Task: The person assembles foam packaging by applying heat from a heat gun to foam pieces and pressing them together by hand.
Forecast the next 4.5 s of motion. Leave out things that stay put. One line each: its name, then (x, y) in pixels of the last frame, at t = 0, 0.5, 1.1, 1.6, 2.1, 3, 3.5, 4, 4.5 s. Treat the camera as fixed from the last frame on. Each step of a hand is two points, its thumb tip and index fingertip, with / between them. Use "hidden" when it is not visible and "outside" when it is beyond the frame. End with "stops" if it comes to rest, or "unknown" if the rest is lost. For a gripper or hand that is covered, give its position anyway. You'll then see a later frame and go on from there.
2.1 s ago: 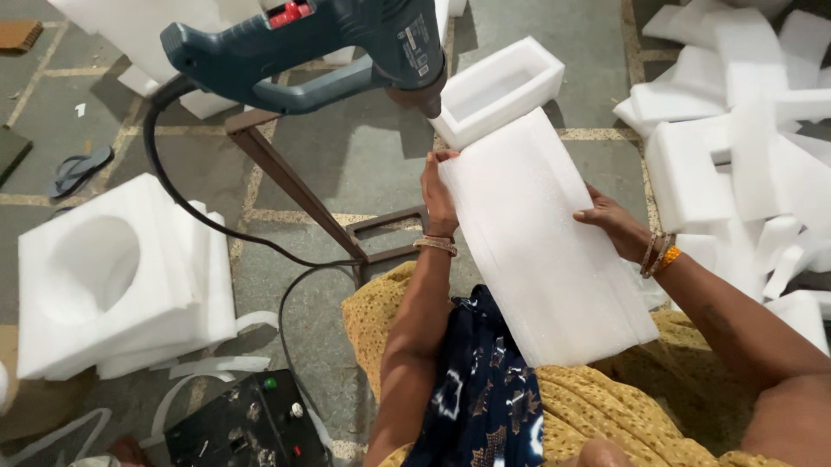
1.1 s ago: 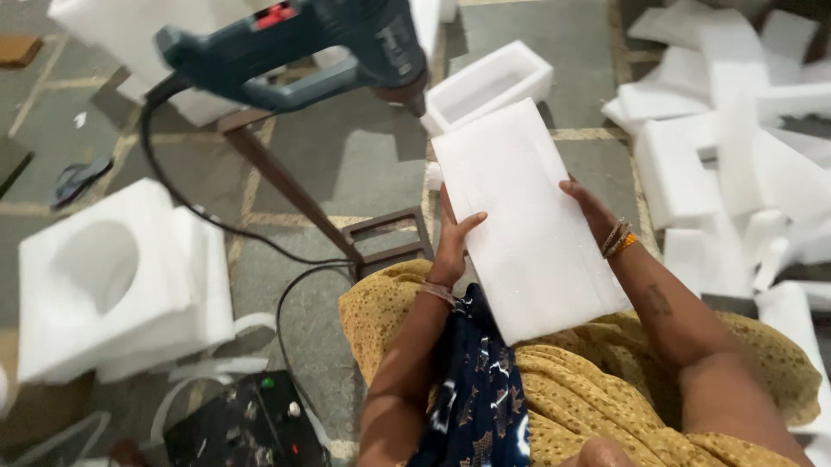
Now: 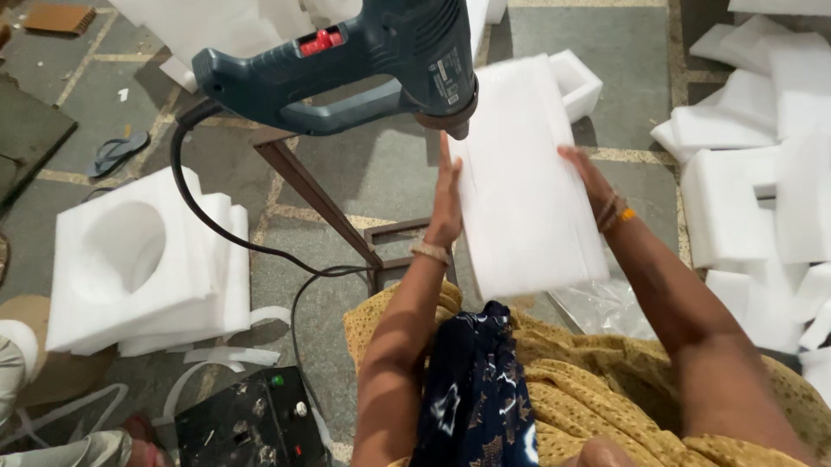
long white foam channel: (525, 179) (570, 242) (608, 228) (620, 268) (573, 280) (597, 265) (495, 320) (444, 385) (433, 374)
small white foam end piece: hidden hidden hidden (809, 298) (809, 298) outside (645, 335) (562, 381) (524, 316)
left hand: (461, 162)/(443, 136) (544, 250)/(495, 188) (524, 195)/(536, 183) (610, 241)/(603, 225) (571, 261)/(567, 250) (590, 186)/(602, 179) (514, 240)/(523, 235) (451, 299)/(466, 292) (435, 326)/(447, 275)
right hand: (561, 150)/(542, 146) (608, 226)/(616, 187) (667, 285)/(693, 221) (716, 300)/(715, 280) (808, 314)/outside outside (656, 295)/(649, 255) (553, 370)/(518, 309) (498, 277)/(485, 257)

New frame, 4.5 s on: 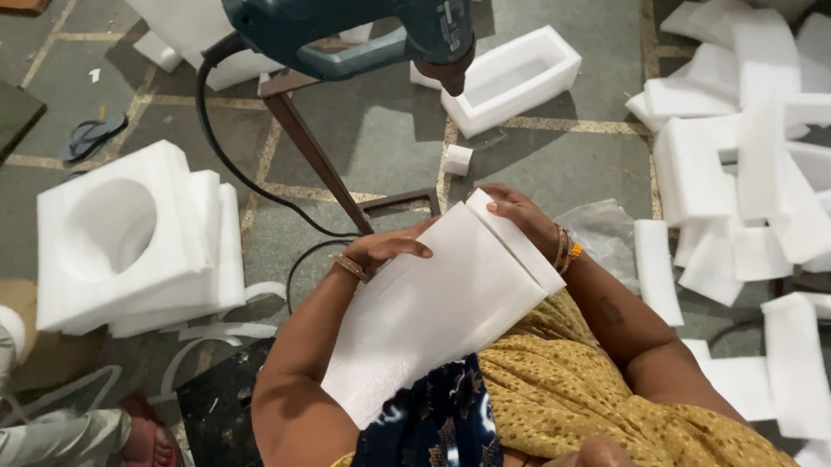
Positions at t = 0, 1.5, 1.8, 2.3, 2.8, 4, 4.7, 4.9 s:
long white foam channel: (428, 309) (438, 205) (462, 244) (499, 225) (673, 94) (576, 249) (564, 148) (560, 131)
small white foam end piece: (515, 243) (502, 120) (534, 174) (585, 148) hidden (454, 246) (448, 152) (445, 141)
left hand: (429, 258)/(438, 216) (425, 147)/(434, 121) (456, 189)/(468, 160) (494, 171)/(501, 127) (603, 48)/(565, 7) (481, 221)/(467, 177) (436, 100)/(438, 96) (425, 90)/(430, 74)
right hand: (489, 208)/(475, 193) (463, 97)/(447, 98) (497, 148)/(476, 141) (607, 102)/(591, 73) (750, 234)/(704, 200) (677, 222)/(685, 195) (641, 113)/(659, 101) (640, 87)/(652, 74)

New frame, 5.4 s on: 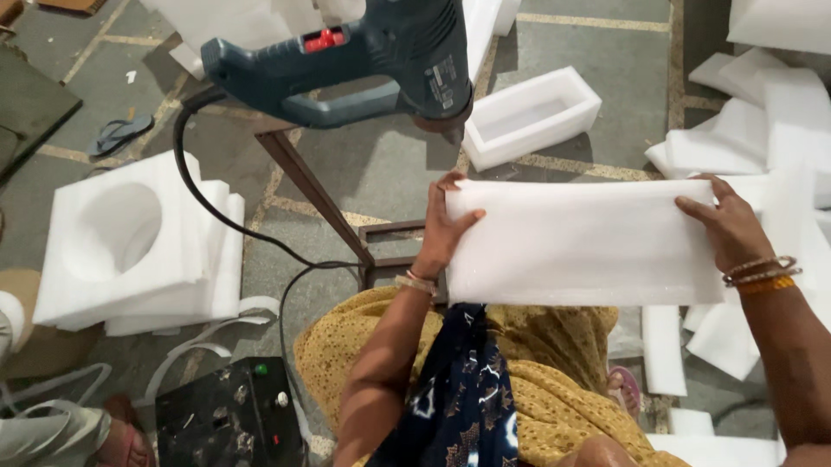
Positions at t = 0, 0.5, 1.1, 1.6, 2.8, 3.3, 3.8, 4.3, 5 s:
long white foam channel: (587, 243) (587, 294) (594, 245) (542, 290) (578, 244) (593, 286) (535, 180) (575, 101) (589, 215)
small white foam end piece: (454, 246) (450, 305) (441, 256) (431, 281) (455, 248) (466, 270) (436, 198) (446, 144) (464, 232)
left hand: (477, 212)/(460, 180) (471, 275)/(448, 231) (400, 245)/(428, 230) (438, 276)/(439, 235) (472, 225)/(456, 193) (484, 292)/(453, 233) (444, 197)/(425, 156) (443, 102)/(439, 99) (458, 225)/(464, 208)
right hand: (677, 202)/(683, 183) (677, 248)/(684, 221) (748, 327)/(749, 324) (682, 276)/(691, 274) (492, 210)/(497, 192) (507, 239)/(515, 218) (482, 227)/(491, 201) (489, 144)/(499, 119) (496, 263)/(499, 240)

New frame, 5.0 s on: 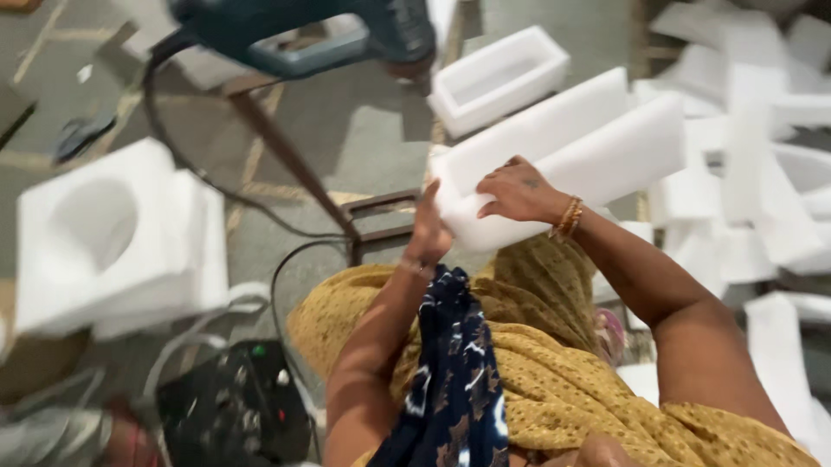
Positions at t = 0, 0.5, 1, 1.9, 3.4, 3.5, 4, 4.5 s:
long white foam channel: (565, 158) (590, 157) (578, 205) (572, 195) (418, 331) stops
small white foam end piece: (444, 192) (466, 195) (478, 222) hidden hidden hidden hidden hidden
small white foam end piece: (747, 256) (747, 256) (747, 256) (747, 256) (540, 259) (532, 248) (515, 240) (516, 233)
left hand: (438, 186)/(442, 169) (498, 213)/(484, 183) (570, 201)/(555, 174) (594, 110)/(581, 131) (416, 280)/(428, 253) (414, 279)/(428, 250) (411, 276)/(417, 272) (408, 267)/(420, 260)
right hand: (479, 218)/(480, 195) (539, 181)/(553, 143) (665, 194)/(670, 176) (770, 222)/(788, 232) (539, 242)/(508, 214) (529, 239)/(501, 207) (496, 218)/(477, 201) (490, 215)/(474, 194)

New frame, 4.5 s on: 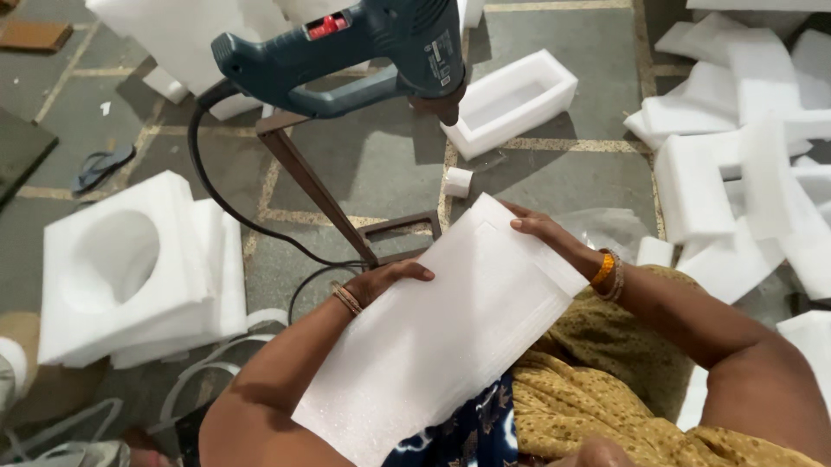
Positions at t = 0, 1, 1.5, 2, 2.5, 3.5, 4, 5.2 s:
long white foam channel: (435, 337) (427, 245) (440, 274) (468, 290) (635, 98) (721, 163) (706, 185) (611, 258)
small white foam end piece: (535, 243) (496, 133) (521, 192) (573, 214) (556, 177) (523, 108) (513, 107) (469, 290)
left hand: (428, 275)/(437, 269) (409, 172)/(414, 158) (436, 222)/(445, 195) (468, 230)/(480, 200) (592, 75)/(559, 43) (592, 200)/(565, 172) (580, 224)/(582, 188) (469, 261)/(463, 234)
right hand: (510, 225)/(491, 205) (482, 105)/(460, 96) (506, 164)/(479, 149) (567, 188)/(540, 156) (756, 174)/(738, 163) outside outside (706, 177)/(693, 176)

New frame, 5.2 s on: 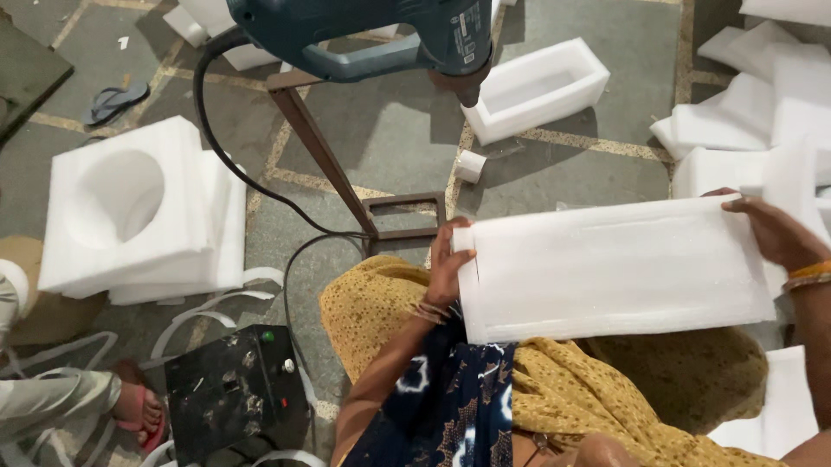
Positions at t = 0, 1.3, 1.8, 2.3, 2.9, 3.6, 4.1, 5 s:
long white foam channel: (613, 270) (602, 266) (610, 215) (611, 141) (623, 160) (627, 239) (613, 218) (579, 252)
small white foam end piece: (753, 259) (728, 249) (738, 210) (737, 131) (762, 136) hidden hidden (710, 248)
small white foam end piece: (467, 283) (468, 286) (472, 217) (472, 158) (475, 181) (466, 266) (448, 239) (444, 252)
left hand: (471, 254)/(469, 226) (469, 246)/(470, 238) (465, 167)/(467, 162) (454, 101)/(457, 88) (464, 124)/(483, 119) (452, 192)/(474, 198) (414, 181)/(438, 170) (459, 241)/(438, 192)
right hand: (722, 202)/(710, 200) (714, 209)/(679, 193) (734, 174)/(707, 163) (735, 97)/(710, 84) (747, 102)/(721, 92) (754, 171)/(742, 157) (748, 177)/(744, 147) (683, 227)/(699, 178)

